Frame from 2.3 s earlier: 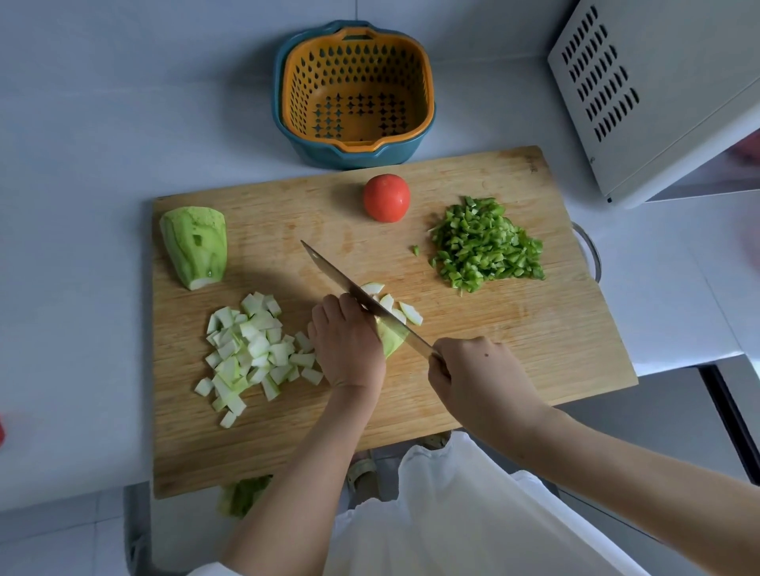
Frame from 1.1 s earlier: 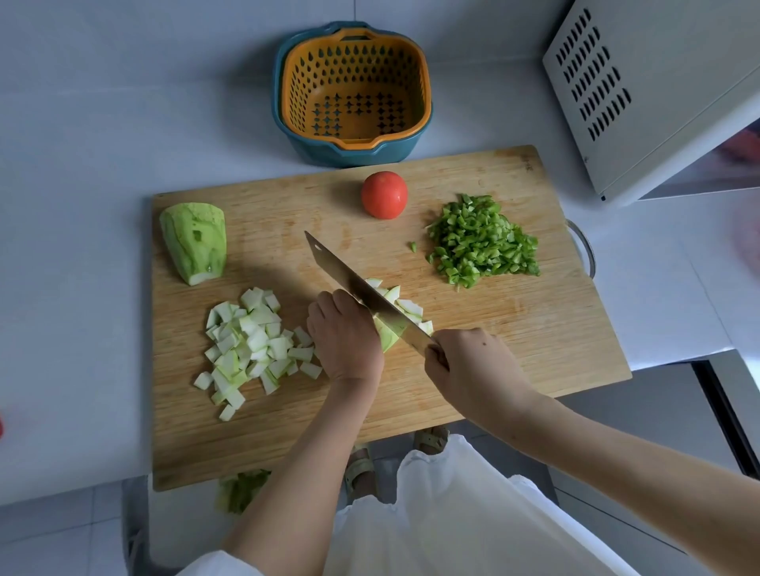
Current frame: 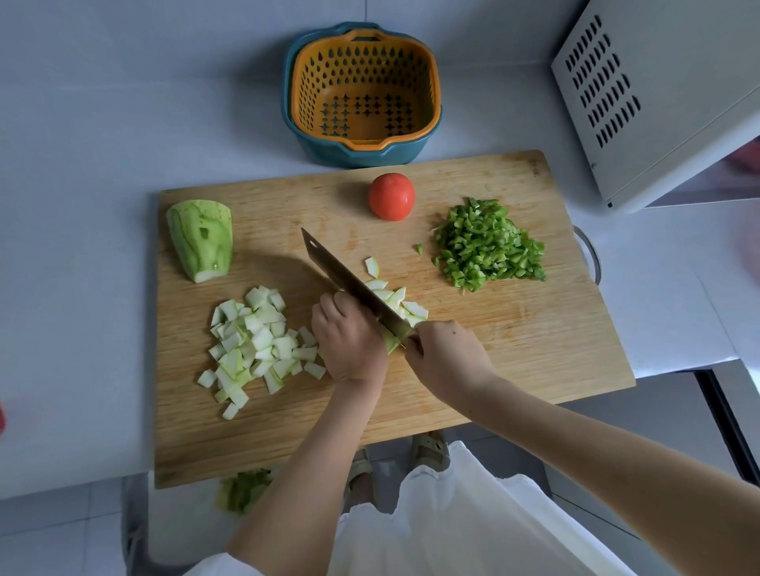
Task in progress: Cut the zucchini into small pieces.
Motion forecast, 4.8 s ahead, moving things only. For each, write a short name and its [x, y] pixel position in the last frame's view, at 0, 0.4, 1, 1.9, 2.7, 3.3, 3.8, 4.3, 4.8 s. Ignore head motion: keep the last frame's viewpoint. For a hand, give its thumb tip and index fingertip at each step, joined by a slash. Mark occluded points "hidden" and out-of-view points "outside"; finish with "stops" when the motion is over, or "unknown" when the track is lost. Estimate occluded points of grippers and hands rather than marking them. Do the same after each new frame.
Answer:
cleaver with wooden handle: [370, 302] [397, 300] [379, 308] [379, 310] [365, 305] [364, 304] [368, 317] [374, 323] [385, 314]
bunch of zucchini strips: [386, 335] [380, 335] [383, 337] [385, 337] [383, 340] [381, 342] [381, 341] [379, 342] [370, 342]
left hand: [350, 315]/[350, 310] [342, 307]/[344, 321] [350, 321]/[345, 323] [352, 319]/[346, 323] [350, 319]/[346, 321] [346, 318]/[344, 324] [347, 327]/[342, 320] [342, 330]/[342, 321] [344, 316]/[345, 326]
right hand: [414, 335]/[428, 357] [433, 339]/[454, 365] [424, 343]/[441, 367] [428, 346]/[445, 373] [409, 341]/[424, 364] [407, 341]/[424, 363] [413, 352]/[428, 378] [423, 359]/[440, 388] [424, 353]/[446, 380]

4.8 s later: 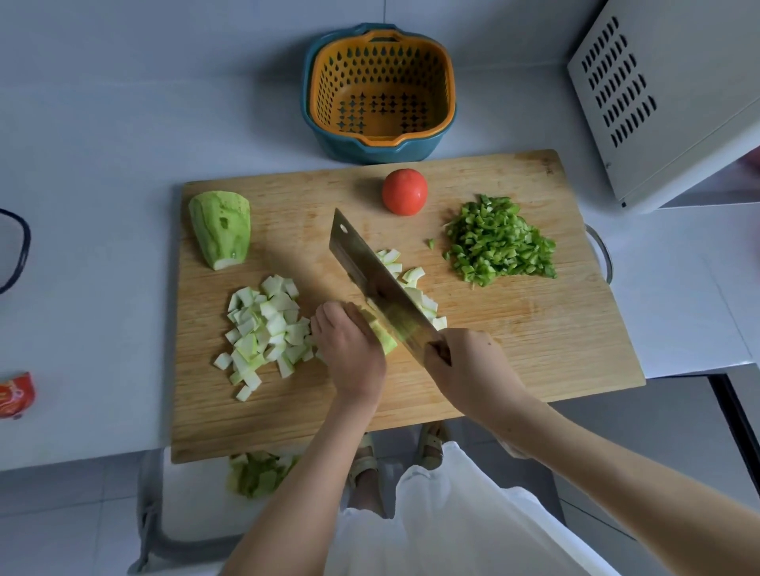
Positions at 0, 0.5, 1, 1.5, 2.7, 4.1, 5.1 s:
cleaver with wooden handle: [395, 303] [378, 311] [385, 315] [380, 316] [359, 304] [430, 304] [313, 318]
bunch of zucchini strips: [380, 331] [376, 336] [377, 335] [377, 334] [378, 345] [365, 340] [141, 231]
left hand: [355, 305]/[356, 315] [340, 326]/[348, 325] [341, 336]/[346, 324] [342, 339]/[346, 321] [341, 327]/[345, 325] [366, 358]/[340, 325] [156, 231]/[154, 241]
right hand: [432, 342]/[453, 368] [419, 343]/[435, 368] [427, 349]/[443, 378] [426, 350]/[444, 378] [399, 342]/[415, 366] [471, 348]/[500, 374] [325, 360]/[334, 379]

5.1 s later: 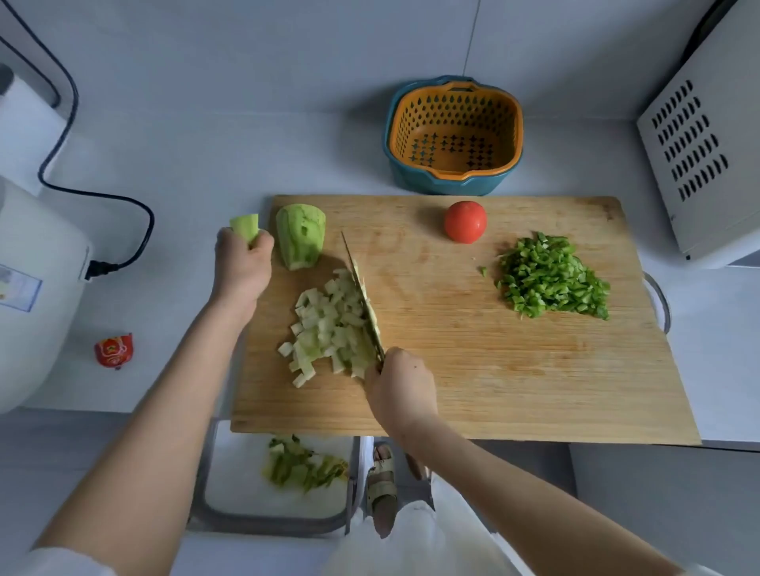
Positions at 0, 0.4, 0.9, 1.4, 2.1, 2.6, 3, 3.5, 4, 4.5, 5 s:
cleaver with wooden handle: [370, 321] [402, 300] [512, 285] [447, 291] [392, 310] [393, 321] [389, 314] [395, 314] [425, 320] [507, 319] [512, 320]
bunch of zucchini strips: [245, 228] [283, 243] [452, 321] hidden hidden hidden hidden hidden hidden [441, 327] [458, 322]
left hand: [256, 230]/[252, 237] [296, 245]/[286, 252] [436, 358]/[428, 329] [376, 278]/[362, 274] [303, 267]/[302, 274] [373, 271]/[384, 252] [439, 280]/[432, 252] [416, 270]/[425, 258] [363, 276]/[368, 275] [356, 276]/[355, 276] [449, 329]/[434, 312]
right hand: [376, 360]/[382, 378] [423, 339]/[431, 364] [527, 328]/[536, 357] [465, 326]/[467, 348] [415, 339]/[428, 361] [437, 381]/[435, 339] [455, 350]/[437, 336] [466, 365]/[446, 343] [493, 369]/[474, 349] [558, 355]/[546, 336] [544, 356]/[542, 369]

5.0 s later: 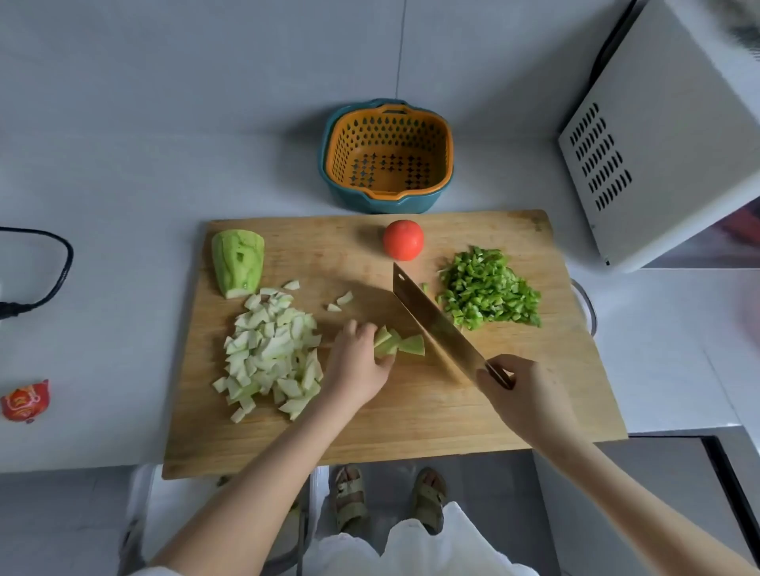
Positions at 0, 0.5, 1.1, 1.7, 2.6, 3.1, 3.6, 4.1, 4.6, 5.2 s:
cleaver with wooden handle: [449, 336] [445, 339] [438, 340] [419, 338] [406, 329] [401, 322] [400, 334] [407, 340] [404, 335] [393, 330]
bunch of zucchini strips: [393, 343] [392, 333] [422, 346] [396, 337] [395, 337] [396, 339] [399, 345] [396, 344] [385, 341] [384, 344]
left hand: [393, 347]/[378, 331] [393, 339]/[363, 308] [403, 357]/[411, 343] [360, 337]/[356, 328] [366, 331]/[369, 330] [369, 332]/[370, 327] [368, 331]/[370, 325] [371, 325]/[372, 328] [357, 324]/[367, 329] [364, 336]/[368, 334]
right hand: [479, 369]/[478, 382] [474, 377]/[471, 377] [462, 377]/[467, 397] [443, 379]/[442, 394] [438, 367]/[450, 396] [427, 359]/[436, 385] [426, 370]/[432, 394] [438, 380]/[450, 408] [435, 376]/[448, 403] [421, 368]/[431, 395]

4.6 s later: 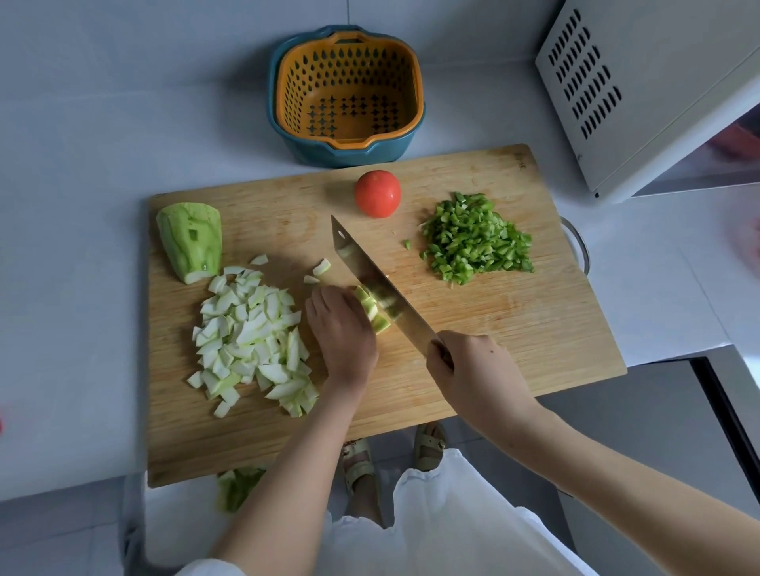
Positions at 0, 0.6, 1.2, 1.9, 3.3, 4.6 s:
cleaver with wooden handle: [392, 302] [379, 297] [376, 295] [382, 298] [371, 313] [366, 314]
bunch of zucchini strips: [372, 311] [373, 315] [373, 314] [363, 305] [360, 322] hidden
left hand: [339, 295]/[350, 299] [348, 306]/[352, 304] [345, 310]/[351, 303] [342, 302]/[352, 305] [336, 303]/[344, 309] [341, 321]/[356, 327]
right hand: [431, 341]/[448, 369] [414, 334]/[428, 362] [412, 333]/[425, 362] [421, 339]/[438, 368] [405, 349]/[420, 378] [400, 353]/[415, 384]

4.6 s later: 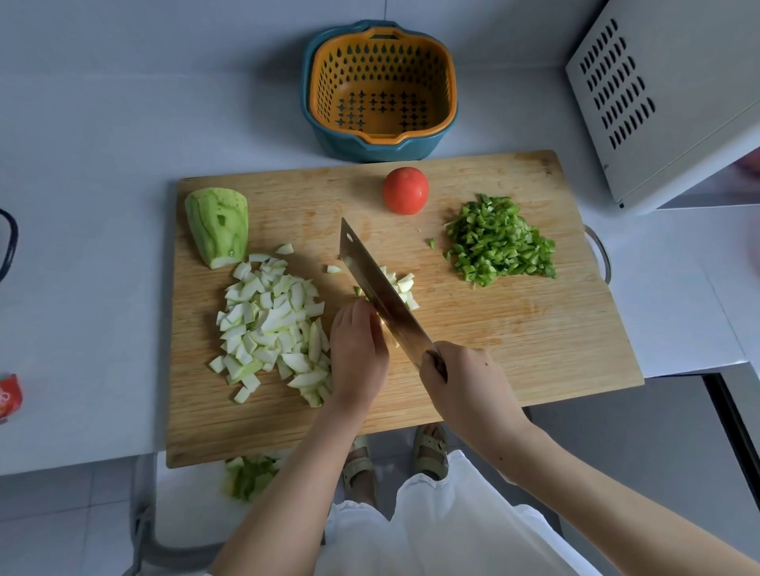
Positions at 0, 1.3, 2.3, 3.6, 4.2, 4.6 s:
cleaver with wooden handle: [394, 309] [403, 331] [390, 340] [311, 309] [349, 309] [332, 309]
left hand: [364, 315]/[379, 322] [326, 272]/[323, 277] [379, 286]/[387, 262] [173, 262]/[185, 263] [226, 237]/[231, 229] [315, 278]/[305, 277]
right hand: [426, 350]/[442, 381] [428, 365]/[434, 383] [472, 373]/[457, 363] [340, 364]/[344, 380] [372, 358]/[380, 380] [340, 344]/[343, 357]

